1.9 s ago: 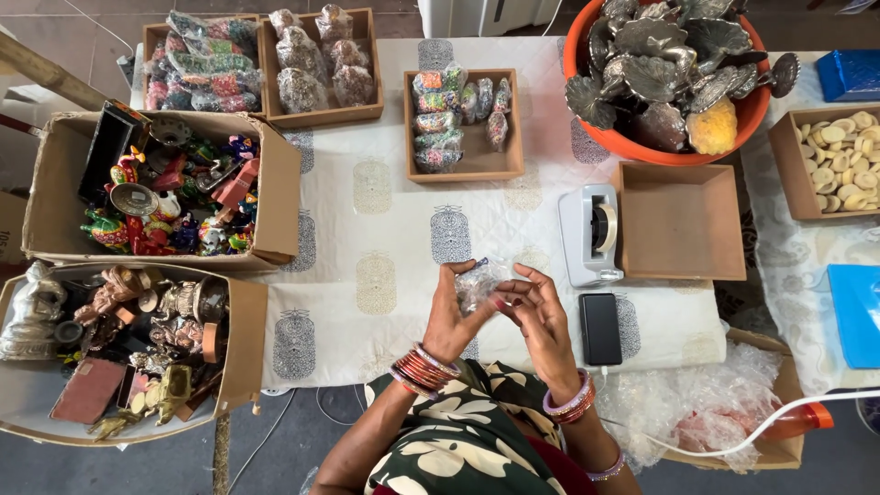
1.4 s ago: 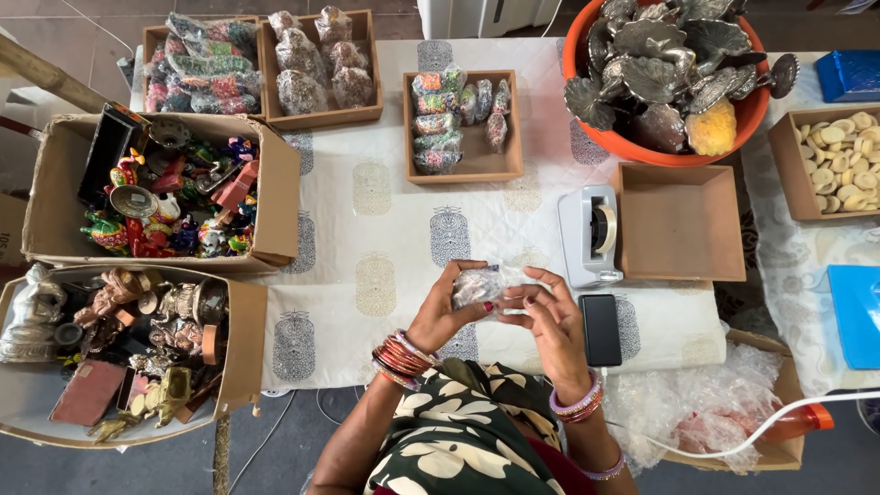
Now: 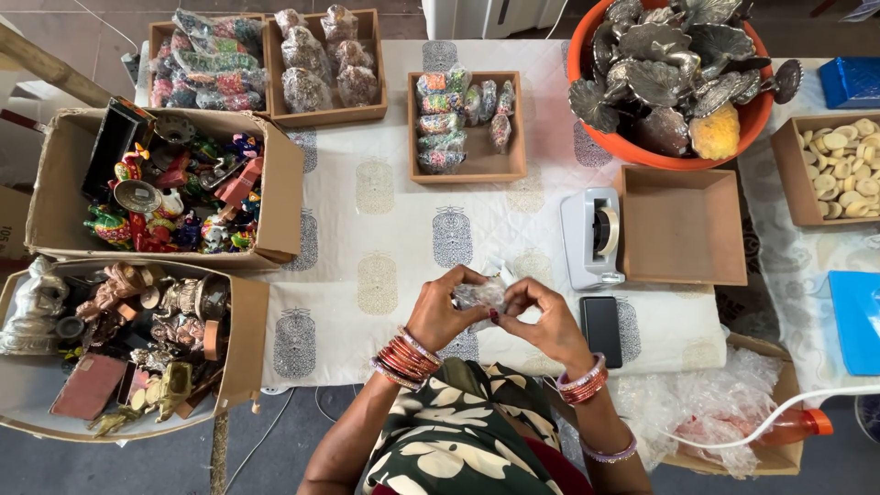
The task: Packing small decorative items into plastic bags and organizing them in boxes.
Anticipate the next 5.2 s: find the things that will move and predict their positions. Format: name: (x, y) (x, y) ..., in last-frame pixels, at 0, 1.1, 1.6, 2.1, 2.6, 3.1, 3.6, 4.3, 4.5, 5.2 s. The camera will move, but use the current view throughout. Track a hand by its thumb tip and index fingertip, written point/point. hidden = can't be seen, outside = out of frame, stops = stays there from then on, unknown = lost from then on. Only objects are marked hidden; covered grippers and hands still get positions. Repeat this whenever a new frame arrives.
small figurine in clear plastic wrap: (480, 294) (498, 278) (498, 284) (489, 281) (482, 285) stops
left hand: (490, 313)/(481, 280) (484, 293)/(482, 263) (488, 300)/(483, 268) (483, 298)/(482, 266) (478, 299)/(478, 273) stops
right hand: (500, 322)/(504, 306) (500, 297)/(507, 270) (498, 301)/(508, 270) (491, 301)/(505, 268) (501, 312)/(515, 275) (656, 329)/(661, 321) (616, 275)/(621, 262) (611, 278)/(609, 275) (612, 279)/(610, 277) (616, 286)/(614, 279)

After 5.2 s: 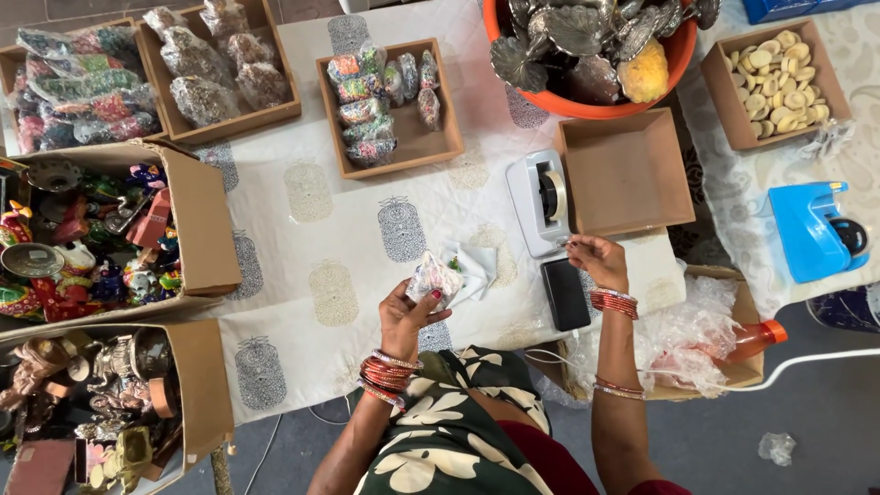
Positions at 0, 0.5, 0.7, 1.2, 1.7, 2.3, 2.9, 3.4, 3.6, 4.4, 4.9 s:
strip of clear tape: hidden (588, 253) (583, 254) (563, 242) (570, 260) (455, 309) (461, 277) hidden hidden hidden hidden
left hand: (434, 295)/(431, 279) (433, 295)/(430, 279) (435, 296)/(432, 278) (440, 296)/(437, 281) (438, 295)/(439, 280) (437, 290)/(421, 262) (441, 297)/(426, 269) (428, 294)/(422, 274) (425, 292)/(431, 287) (422, 296)/(415, 278) (423, 295)/(416, 282)
right hand: (574, 245)/(572, 238) (572, 252)/(587, 245) (568, 253)/(583, 247) (564, 249)/(572, 240) (560, 264)/(576, 251) (482, 304)/(480, 289) (466, 285)/(476, 262) (452, 289)/(465, 249) (454, 293)/(450, 253) (574, 238)/(577, 226) (562, 236)/(565, 235)

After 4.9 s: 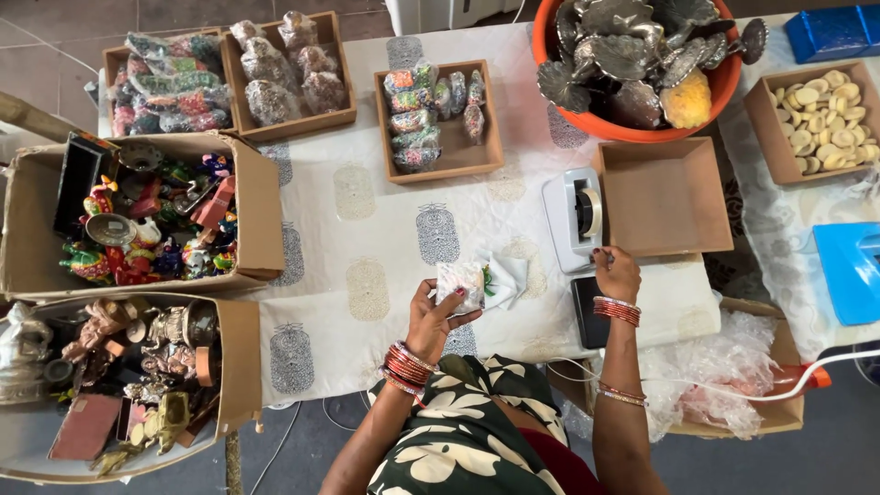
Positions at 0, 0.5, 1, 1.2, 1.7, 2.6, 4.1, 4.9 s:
small figurine in clear plastic wrap: (459, 286) (456, 284) (470, 286) (476, 292) (488, 288) (474, 279) (480, 286) (467, 284)
strip of clear tape: hidden hidden (596, 262) (597, 261) (599, 258) (489, 301) hidden hidden
left hand: (457, 295)/(450, 283) (457, 295)/(449, 282) (470, 303)/(467, 288) (488, 322)/(474, 292) (488, 317)/(484, 300) (480, 309)/(479, 293) (472, 315)/(488, 295) (463, 297)/(464, 273)
right hand: (596, 252)/(599, 251) (599, 260)/(594, 262) (595, 269)/(589, 271) (592, 265)/(587, 269) (600, 266)/(593, 269) (504, 312)/(495, 306) (490, 311)/(499, 260) (486, 288)/(489, 242)

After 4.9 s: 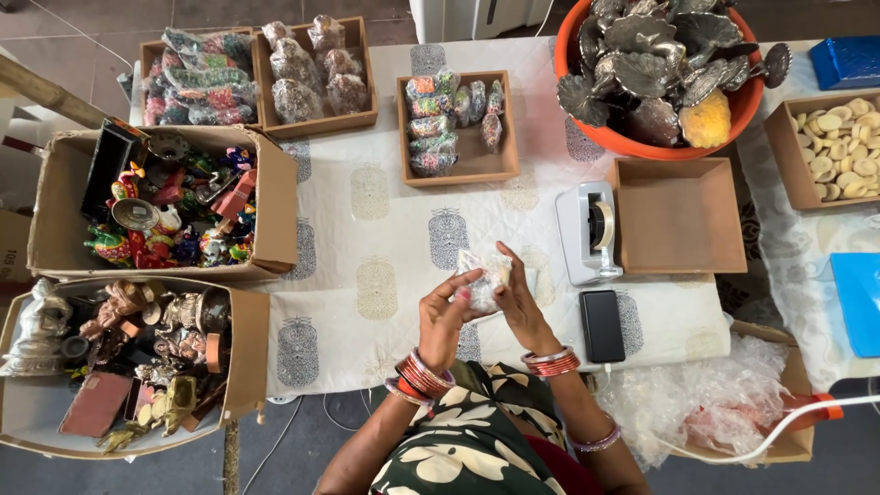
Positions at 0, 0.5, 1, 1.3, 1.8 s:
small figurine in clear plastic wrap: (481, 285) (479, 280) (493, 287) (505, 281) (528, 213)
left hand: (477, 296)/(479, 273) (459, 283)/(474, 269) (475, 310)/(469, 262) (440, 291)/(435, 262) (434, 288)/(425, 271)
right hand: (500, 290)/(506, 245) (527, 280)/(504, 256) (499, 291)/(498, 265) (503, 287)/(501, 266) (526, 230)/(534, 203)

